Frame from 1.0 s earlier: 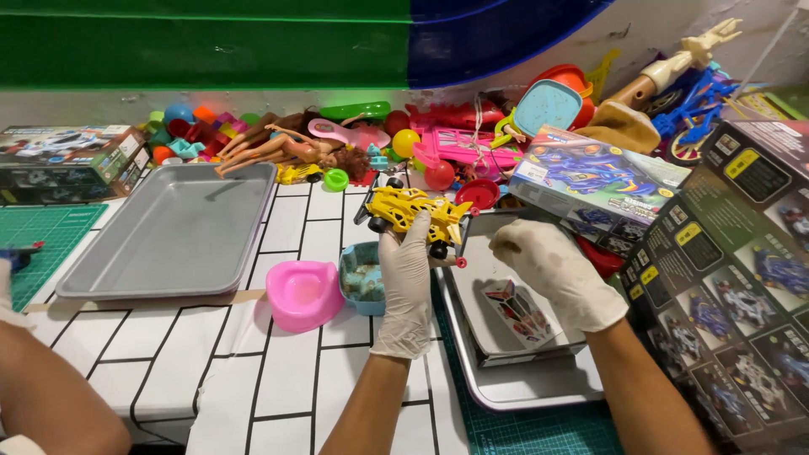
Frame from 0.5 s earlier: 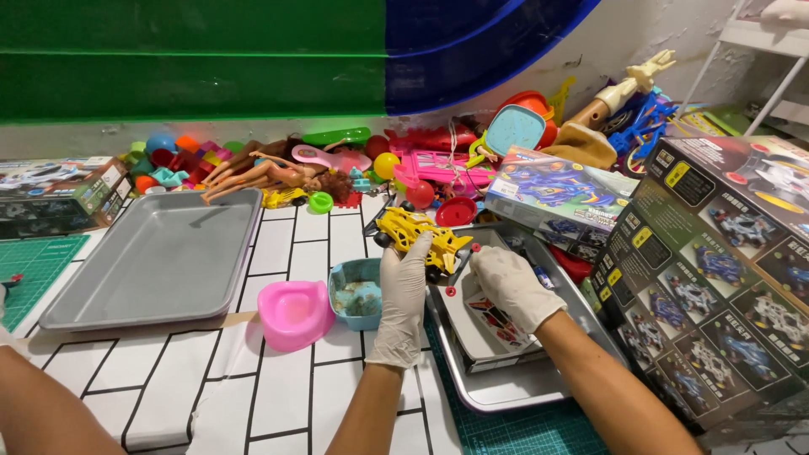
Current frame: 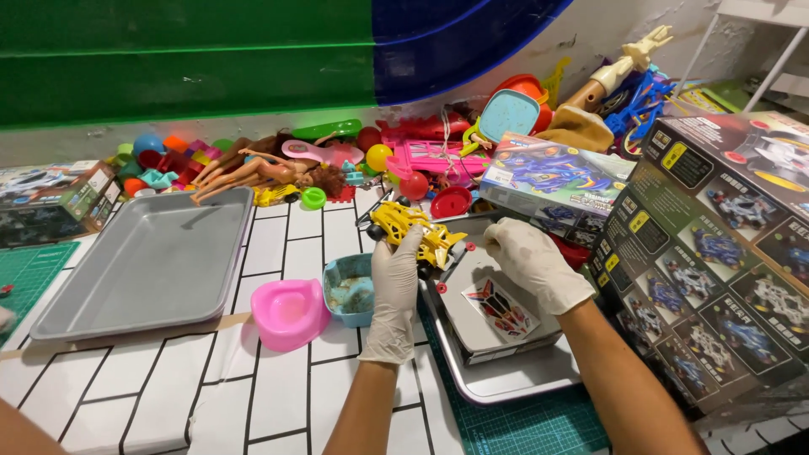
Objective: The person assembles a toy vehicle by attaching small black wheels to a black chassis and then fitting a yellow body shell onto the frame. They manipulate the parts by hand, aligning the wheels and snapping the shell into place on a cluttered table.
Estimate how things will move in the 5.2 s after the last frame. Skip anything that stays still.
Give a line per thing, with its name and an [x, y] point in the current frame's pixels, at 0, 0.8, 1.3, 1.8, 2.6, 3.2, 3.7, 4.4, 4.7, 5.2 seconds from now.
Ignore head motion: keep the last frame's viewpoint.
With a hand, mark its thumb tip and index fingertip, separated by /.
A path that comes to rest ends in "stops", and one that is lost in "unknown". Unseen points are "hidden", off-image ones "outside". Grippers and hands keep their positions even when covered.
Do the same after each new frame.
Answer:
yellow toy car: [415, 235] [415, 237] [422, 238] [440, 255] [457, 269] [463, 268] [456, 264] [417, 259] [412, 262] [405, 266]
sticker sheet: [501, 310] [478, 299] [481, 311] [490, 306] stops
shallow gray cardboard box: [493, 301] [493, 301] [493, 301] [493, 301] [493, 301] [493, 301] [493, 301] [481, 292] [482, 275] [484, 277]
left hand: [421, 225]/[406, 220] [420, 229]/[415, 226] [427, 235]/[426, 232] [443, 241]/[444, 242] [456, 254]/[462, 252] [462, 253]/[471, 251] [452, 252]/[454, 251] [413, 247]/[406, 243] [407, 252]/[387, 249] [403, 256]/[375, 258]
right hand: [488, 252]/[491, 245] [502, 315]/[513, 311] [500, 290]/[496, 300] [505, 249]/[489, 250] [485, 217]/[482, 210] [483, 219]/[477, 211] [508, 211]/[504, 198] [547, 353]/[543, 342] [554, 351]/[544, 330] [547, 354]/[542, 341]

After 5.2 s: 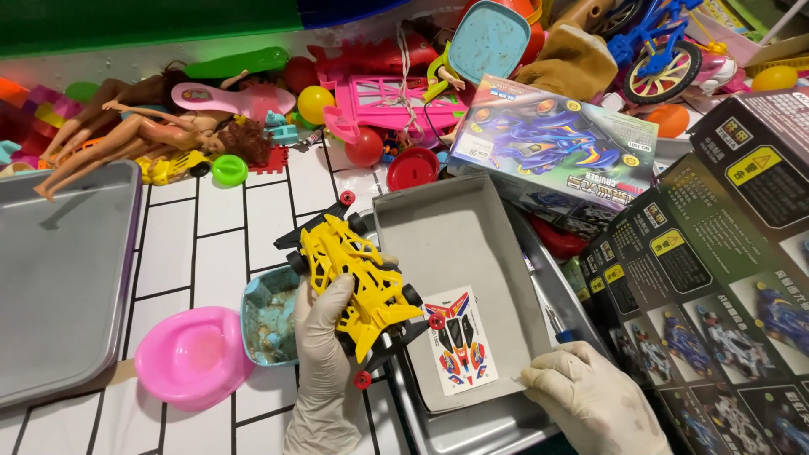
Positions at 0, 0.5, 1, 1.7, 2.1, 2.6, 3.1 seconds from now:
yellow toy car: [355, 283] [366, 280] [353, 279] [367, 280] [252, 289] [403, 294] [490, 324]
sticker sheet: [459, 340] [455, 360] [475, 270] [440, 343] [440, 343] [440, 343] hidden
shallow gray cardboard box: [458, 293] [454, 314] [454, 314] [454, 312] [451, 323] [476, 324] [511, 397]
left hand: [348, 282]/[315, 267] [357, 279]/[351, 255] [340, 275]/[329, 247] [362, 276]/[358, 254] [229, 284]/[251, 237] [402, 284]/[407, 268] [521, 326]/[497, 319]
right hand: [531, 383]/[526, 369] [466, 360]/[447, 308] [519, 260]/[511, 258] [517, 396]/[506, 381] [538, 419]/[530, 398] [530, 407]/[523, 391] [518, 329]/[506, 287]

